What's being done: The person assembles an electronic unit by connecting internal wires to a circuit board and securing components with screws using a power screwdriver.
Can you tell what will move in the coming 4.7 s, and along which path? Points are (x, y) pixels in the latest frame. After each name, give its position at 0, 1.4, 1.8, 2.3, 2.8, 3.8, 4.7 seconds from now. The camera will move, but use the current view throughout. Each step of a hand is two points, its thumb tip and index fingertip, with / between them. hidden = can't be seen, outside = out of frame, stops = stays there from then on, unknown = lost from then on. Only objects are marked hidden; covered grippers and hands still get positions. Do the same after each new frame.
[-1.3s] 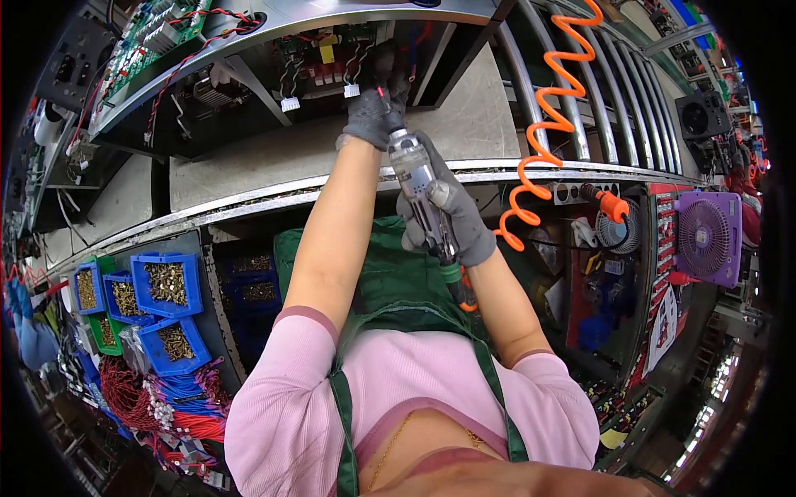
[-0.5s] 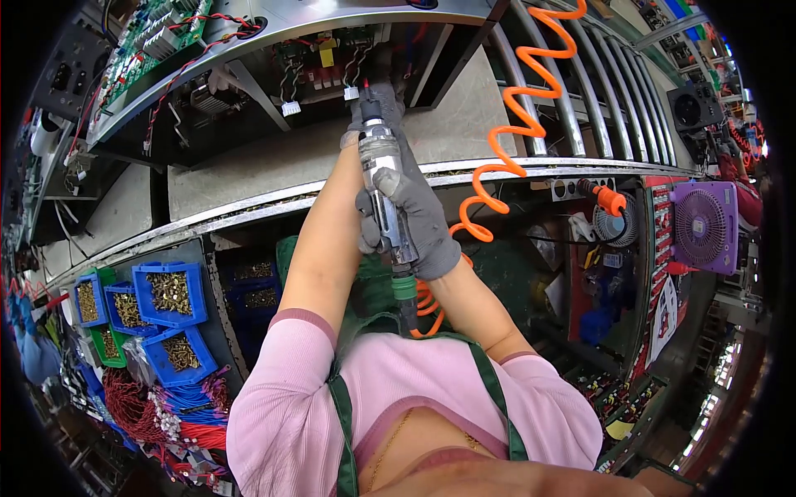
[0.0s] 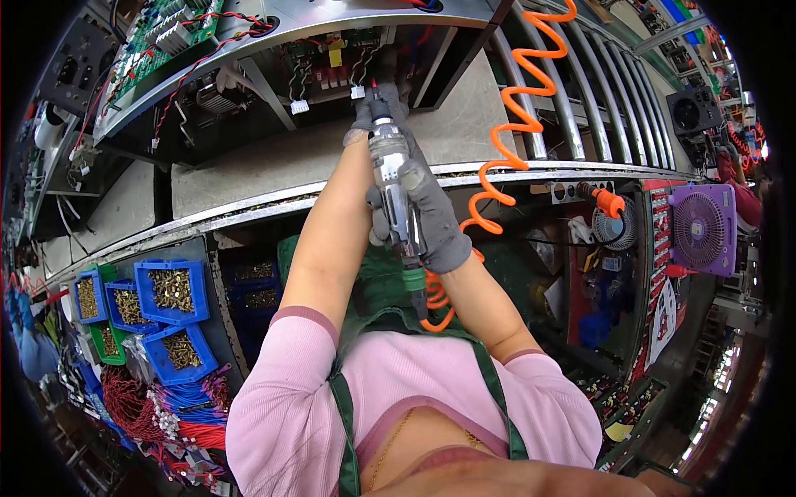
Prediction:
silver pneumatic screwdriver: (398, 196) (471, 232) (490, 228) (504, 229) (474, 203) (475, 172) (466, 182)
left hand: (384, 83)/(393, 80) (397, 95)/(407, 112) (396, 78)/(410, 92) (374, 81)/(378, 83) (402, 77)/(403, 81) (370, 65)/(378, 60) (373, 67)/(376, 64)
right hand: (416, 172)/(395, 139) (446, 246)/(447, 187) (484, 236)/(459, 179) (502, 247)/(469, 179) (462, 226)/(438, 176) (445, 175)/(405, 145) (440, 176)/(408, 146)

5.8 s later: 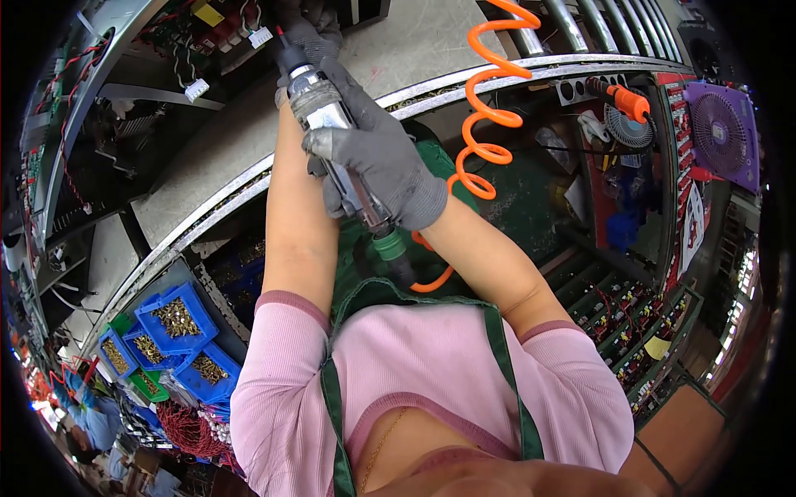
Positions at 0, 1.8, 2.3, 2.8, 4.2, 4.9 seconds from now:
silver pneumatic screwdriver: (341, 152) (544, 138) (516, 99) (524, 94) stops
metal chassis with circuit board: (162, 68) (162, 68) (166, 9) outside outside outside
metal chassis with circuit board: hidden hidden hidden hidden (38, 229) (77, 91)
grey pallet board: (249, 134) (249, 134) (297, 88) (363, 66) outside outside
grey pallet board: (99, 263) (99, 263) (99, 263) (99, 263) (117, 250) (222, 118)
left hand: (294, 8)/(292, 18) (118, 373)/(111, 387) (44, 223)/(54, 189) (68, 177)/(85, 133) (82, 175)/(74, 180) (198, 59)/(199, 30)
right hand: (315, 141)/(313, 91) (537, 149)/(534, 128) (517, 92)/(518, 83) unknown

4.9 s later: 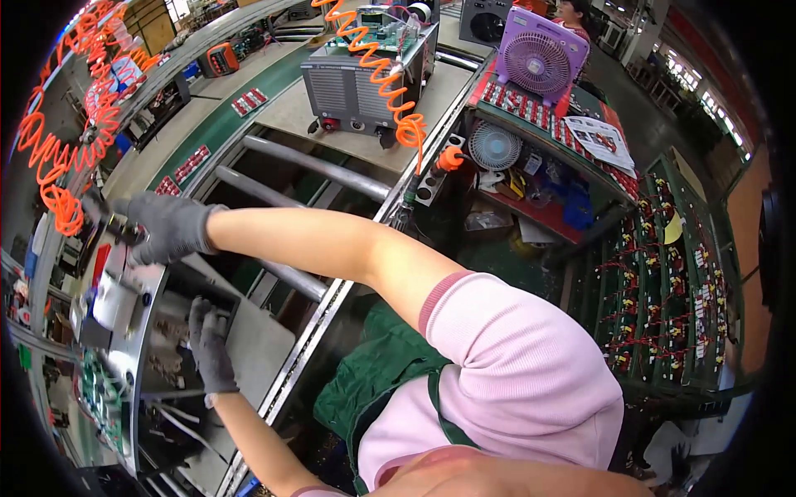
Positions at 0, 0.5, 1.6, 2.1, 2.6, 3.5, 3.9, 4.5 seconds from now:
metal chassis with circuit board: (137, 348) (173, 282) (167, 296) (167, 296) (167, 296) (167, 296) (167, 296) (163, 291)
grey pallet board: (243, 367) (259, 317) (250, 317) stops
left hand: (209, 323)/(199, 308) outside outside outside (180, 472)/(168, 463) outside outside (138, 411)/(131, 403)
right hand: (142, 263)/(121, 204) (212, 154)/(205, 135) (250, 404)/(235, 411) (271, 388)/(260, 391) (301, 361)/(295, 353) (257, 360)/(247, 356) (155, 155)/(150, 129) (208, 143)/(194, 128)

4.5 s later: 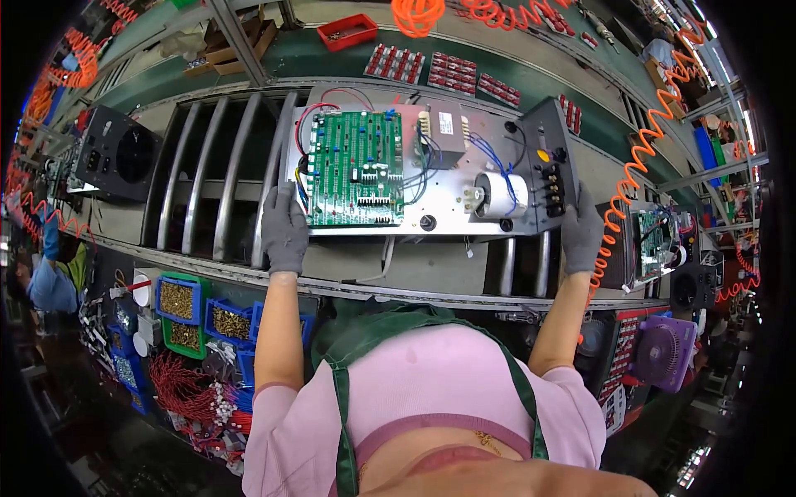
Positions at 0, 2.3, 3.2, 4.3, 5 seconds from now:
red-handled brush: (137, 286) (137, 286) (137, 286) (139, 269) (156, 259)
left hand: (291, 200)/(290, 185) (456, 217)/(464, 194) (153, 282)/(149, 286) (164, 309)/(158, 305) (165, 309)/(160, 305)
right hand: (573, 208)/(581, 181) (568, 158)/(554, 146) (236, 234)/(226, 230) (136, 275)/(143, 277) (152, 256)/(154, 260)

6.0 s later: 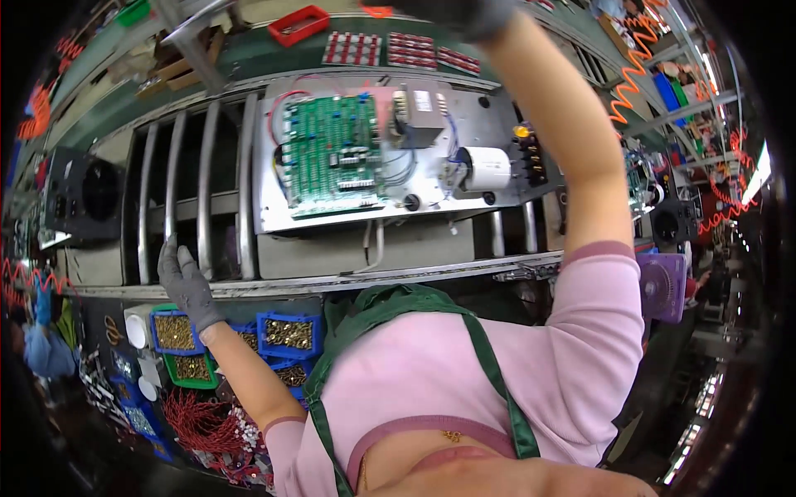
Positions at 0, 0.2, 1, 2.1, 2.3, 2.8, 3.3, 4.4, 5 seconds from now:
red-handled brush: (426, 78) (558, 38) (489, 100) (494, 92) (498, 98) (559, 51) (247, 169) (547, 101) (580, 125)
small rectangular metal component: hidden hidden hidden hidden hidden hidden hidden (394, 115) (459, 139)
left hand: (180, 249)/(172, 239) (227, 212)/(218, 201) (424, 161)/(432, 148) (419, 159)/(431, 148) (421, 159)/(433, 148) (456, 160)/(461, 148) (263, 340)/(253, 337) (380, 153)/(389, 105) (450, 142)/(447, 134)
right hand: outside (619, 38)/(597, 35) (483, 107)/(475, 104) (489, 105)/(484, 104) (490, 109)/(488, 110) (540, 47)/(524, 28) (279, 193)/(261, 194) (536, 127)/(537, 112) (564, 136)/(575, 132)

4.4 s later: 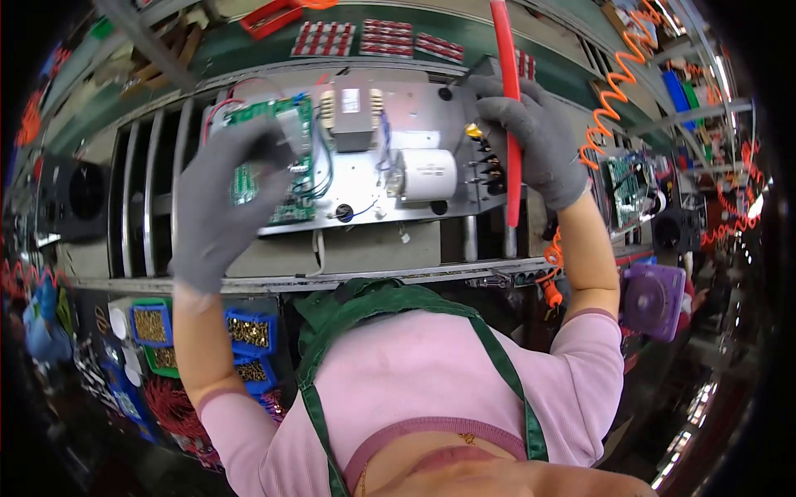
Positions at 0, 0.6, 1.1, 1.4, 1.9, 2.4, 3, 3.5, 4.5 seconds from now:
red-handled brush: (510, 93) (568, 118) (510, 113) (506, 117) (506, 114) (501, 113) (495, 113) (496, 114) hidden
small rectangular metal component: (289, 130) (417, 137) (427, 131) (418, 133) (424, 135) (421, 128) (412, 134) (411, 134) hidden
left hand: (277, 175)/(278, 121) (404, 142)/(402, 131) (451, 174)/(422, 146) (453, 187)/(417, 158) (448, 163)/(408, 154) (449, 196)/(419, 144) (449, 184)/(409, 138) (456, 187)/(419, 151) (282, 267)/(269, 252)
right hand: (490, 127)/(486, 108) (534, 138)/(548, 133) (487, 161)/(495, 134) (486, 168)/(491, 137) (488, 158)/(489, 131) (485, 163)/(487, 135) (487, 168)/(482, 142) (488, 167)/(484, 143) (349, 139)/(331, 134)

